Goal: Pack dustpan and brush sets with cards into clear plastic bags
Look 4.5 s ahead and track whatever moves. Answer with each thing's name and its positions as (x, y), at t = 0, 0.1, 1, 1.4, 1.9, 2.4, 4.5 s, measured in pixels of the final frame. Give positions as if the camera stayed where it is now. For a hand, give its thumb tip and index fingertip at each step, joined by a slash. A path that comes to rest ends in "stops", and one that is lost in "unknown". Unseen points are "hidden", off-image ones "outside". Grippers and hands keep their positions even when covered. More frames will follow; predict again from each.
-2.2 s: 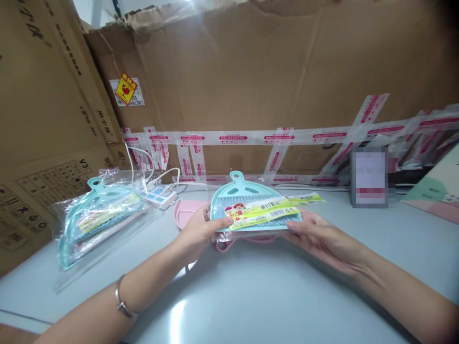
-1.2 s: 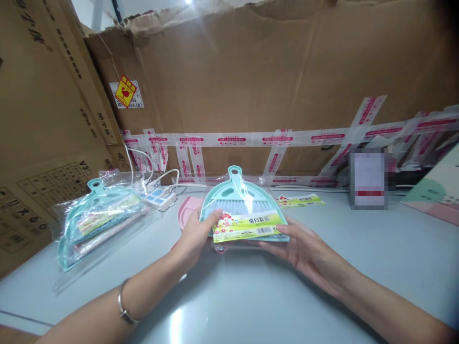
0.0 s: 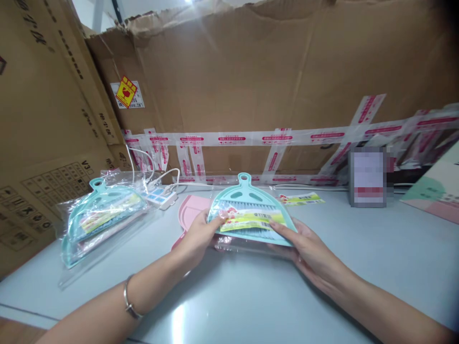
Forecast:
teal dustpan: (250, 213) (251, 213) (252, 198) (250, 197) (253, 199) (253, 206) (422, 267)
teal brush: (247, 204) (249, 205) (247, 191) (246, 189) (251, 190) (250, 199) (416, 258)
yellow-green label card: (251, 222) (253, 216) (257, 206) (256, 208) (256, 214) (254, 224) (446, 287)
clear plastic bag: (250, 219) (251, 219) (253, 210) (251, 205) (253, 203) (253, 209) (414, 270)
pink dustpan: (195, 210) (195, 210) (195, 210) (195, 210) (195, 210) (195, 210) (202, 217)
left hand: (232, 214)/(230, 214) (239, 224)/(232, 212) (247, 260)/(228, 190) (228, 212)/(230, 208) (228, 213)/(224, 197) (235, 217)/(226, 198) (197, 234)/(186, 222)
right hand: (268, 219)/(268, 214) (270, 217)/(269, 215) (278, 216)/(282, 218) (277, 214)/(271, 212) (276, 213)/(291, 193) (274, 214)/(277, 205) (342, 203)/(355, 191)

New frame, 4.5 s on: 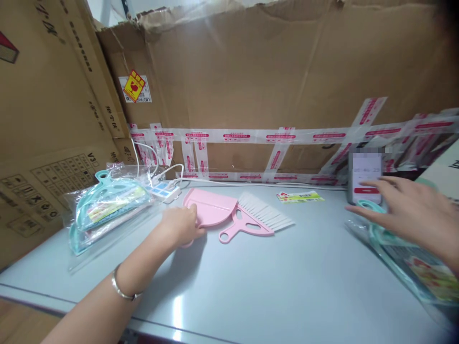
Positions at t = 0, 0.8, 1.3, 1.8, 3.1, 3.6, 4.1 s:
pink dustpan: (208, 208) (249, 204) (250, 223) (248, 245) (248, 246) (246, 247) (238, 254)
pink brush with white bristles: (255, 218) (255, 218) (255, 218) hidden (245, 246) (242, 245) (235, 249)
left hand: (202, 225)/(191, 214) (203, 194)/(222, 186) (227, 198)/(226, 188) (229, 209)/(233, 212) (239, 211)/(236, 212) (239, 210)/(234, 215) (236, 206)/(228, 222)
right hand: (341, 199)/(353, 188) (270, 204)/(275, 162) (275, 209)/(271, 208) (268, 245)/(263, 237) (260, 217)/(268, 215) (250, 225)/(242, 218) (247, 230)/(241, 233)

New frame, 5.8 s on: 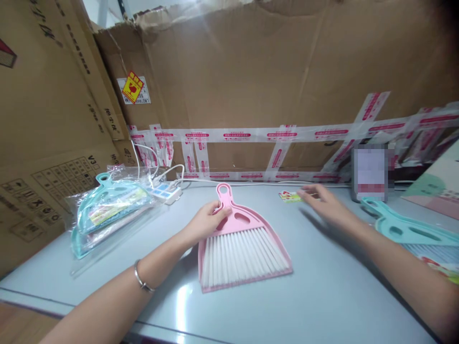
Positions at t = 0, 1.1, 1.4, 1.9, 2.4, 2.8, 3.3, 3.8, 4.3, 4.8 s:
pink dustpan: (240, 245) (242, 244) (245, 242) (243, 222) (243, 217) (244, 221) (243, 204) (260, 213) (262, 212) (253, 229)
pink brush with white bristles: (237, 237) (239, 238) (241, 236) (241, 218) (241, 214) (242, 217) (240, 199) (256, 208) (259, 207) (251, 222)
yellow-green label card: (296, 196) (286, 196) (277, 193) (247, 228) (250, 226) (251, 227) (248, 205) (267, 215) (279, 217) (272, 226)
clear plastic bag: (117, 193) (117, 193) (117, 193) (117, 193) (117, 193) (117, 193) (117, 193) (117, 193) (122, 178) (220, 169)
left hand: (234, 209)/(229, 217) (236, 208)/(232, 218) (235, 210)/(233, 201) (239, 205)/(241, 205) (241, 220)/(236, 199) (244, 228)/(239, 201) (241, 210)/(234, 191) (164, 184)/(151, 171) (151, 176)/(155, 174) (210, 190)/(216, 189)
right hand: (299, 192)/(301, 191) (307, 189)/(315, 187) (295, 192)/(311, 185) (250, 230)/(251, 222) (255, 217)/(256, 219) (255, 219)/(259, 219) (268, 207)/(267, 205) (266, 209)/(265, 201) (269, 208)/(266, 201) (262, 216)/(255, 209)

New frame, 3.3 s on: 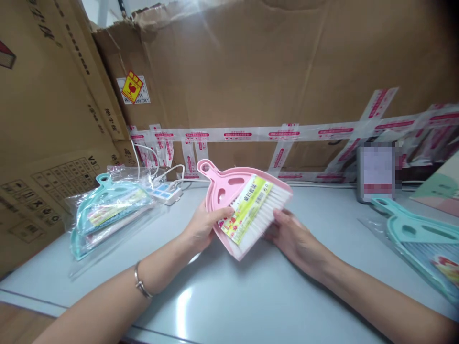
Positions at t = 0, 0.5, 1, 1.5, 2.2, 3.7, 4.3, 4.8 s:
pink dustpan: (244, 205) (261, 214) (264, 214) (255, 231) (257, 212) (252, 202) (253, 198) (254, 187)
pink brush with white bristles: (240, 201) (258, 209) (260, 209) (253, 224) (253, 207) (249, 197) (250, 194) (252, 182)
yellow-green label card: (247, 208) (265, 215) (268, 217) (266, 229) (264, 218) (255, 205) (253, 202) (257, 192)
clear plastic bag: (117, 193) (117, 193) (120, 179) (219, 170) (244, 189) (251, 203) (253, 207) (255, 200)
left hand: (241, 212)/(234, 192) (164, 184)/(151, 171) (150, 177)/(154, 174) (210, 191)/(216, 190) (252, 227)/(257, 229) (233, 205)/(235, 206) (236, 207)/(220, 196) (238, 215)/(234, 197)
right hand: (270, 209)/(269, 206) (267, 211)/(266, 202) (271, 210)/(268, 202) (263, 218)/(256, 211) (264, 215)/(261, 206) (277, 216)/(269, 201) (275, 213)/(279, 215) (280, 208)/(285, 216)

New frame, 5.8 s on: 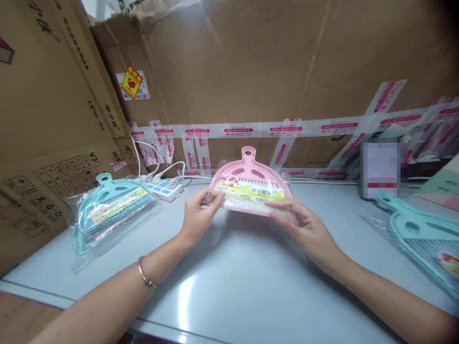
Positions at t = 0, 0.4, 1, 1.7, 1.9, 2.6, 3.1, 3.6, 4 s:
pink dustpan: (250, 186) (253, 188) (252, 191) (243, 198) (243, 195) (263, 212) (263, 208) (244, 202) (270, 213)
pink brush with white bristles: (250, 181) (253, 183) (250, 188) (240, 195) (240, 192) (260, 207) (260, 203) (245, 200) (266, 219)
yellow-green label card: (250, 192) (253, 194) (254, 204) (248, 207) (249, 201) (269, 212) (272, 205) (309, 204) (309, 204)
clear plastic bag: (251, 188) (253, 190) (253, 196) (248, 210) (245, 205) (138, 155) (96, 192) stops
left hand: (224, 195)/(219, 205) (226, 195)/(223, 190) (237, 204)/(233, 191) (229, 197)/(225, 204) (225, 192)/(224, 192) (129, 155)/(133, 153) (218, 181)/(217, 176) (221, 191)/(222, 187) (256, 232)/(251, 200)
right hand: (271, 213)/(269, 204) (281, 202)/(279, 188) (280, 202)/(280, 188) (282, 202)/(276, 198) (273, 202)/(277, 202) (279, 205)/(278, 197) (287, 203)/(281, 194) (330, 174)/(333, 166) (265, 217)/(260, 210)

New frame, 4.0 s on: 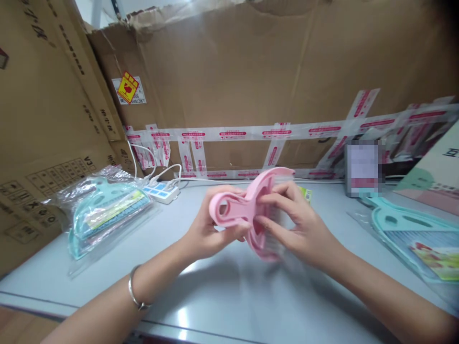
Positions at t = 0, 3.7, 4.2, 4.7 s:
teal dustpan: (415, 238) (234, 221) (253, 209) (252, 199)
teal brush: (409, 230) (232, 215) (252, 204) (252, 200)
yellow-green label card: (434, 259) (266, 223) (281, 203) (303, 198)
clear plastic bag: (409, 243) (198, 175) (86, 195) (86, 195)
pink dustpan: (262, 210) (204, 213) stops
pink brush with white bristles: (258, 215) hidden hidden (244, 211)
left hand: (249, 227)/(244, 198) (150, 158)/(163, 171) (186, 167)/(192, 166) (234, 196)/(233, 181)
right hand: (258, 214)/(252, 208) (264, 211)/(279, 203) (276, 200)/(285, 192) (302, 183)/(314, 173)

